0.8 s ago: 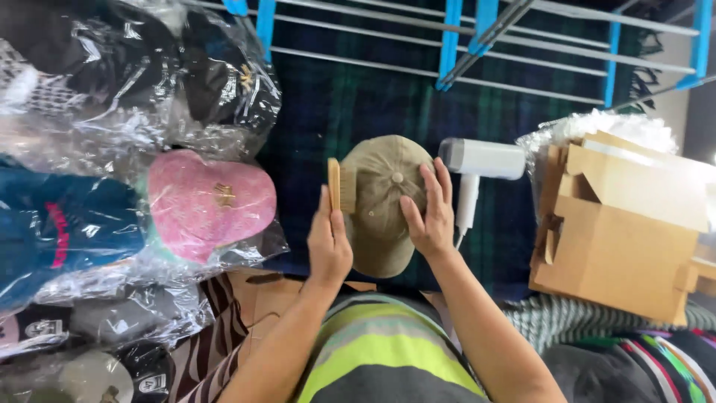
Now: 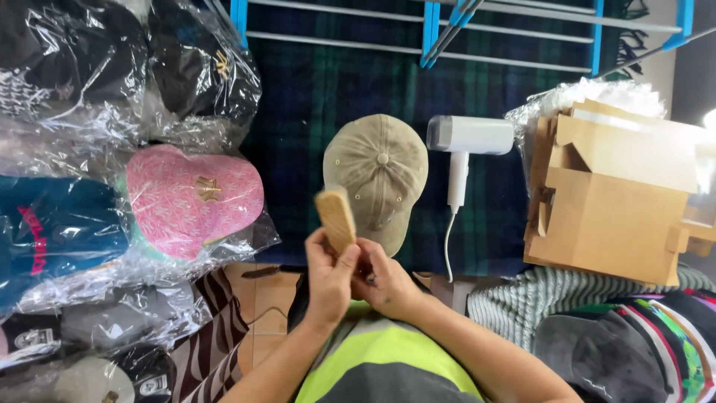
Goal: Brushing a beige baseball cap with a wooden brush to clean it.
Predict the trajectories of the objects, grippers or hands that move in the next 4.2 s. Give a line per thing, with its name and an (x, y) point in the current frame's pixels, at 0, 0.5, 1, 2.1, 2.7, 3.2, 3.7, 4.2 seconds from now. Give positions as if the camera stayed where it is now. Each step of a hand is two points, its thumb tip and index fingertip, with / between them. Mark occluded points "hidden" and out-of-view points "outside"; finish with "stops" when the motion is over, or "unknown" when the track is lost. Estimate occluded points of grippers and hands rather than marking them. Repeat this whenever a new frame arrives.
wooden brush: (337, 222) (407, 178) (397, 237) (427, 144) (400, 142) (439, 166) (374, 173) (332, 126)
left hand: (351, 247)/(330, 228) (336, 230)/(339, 230) (330, 224)/(336, 225) (352, 187)/(333, 154) (352, 192)/(329, 158) (354, 189)/(331, 155) (391, 212)/(376, 175) (316, 127)/(309, 149)
right hand: (345, 283)/(353, 241) (423, 210)/(435, 212) (409, 249)/(425, 246) (441, 166)/(433, 179) (428, 170)/(425, 161) (456, 187)/(448, 197) (386, 231)/(391, 203) (386, 206)/(402, 183)

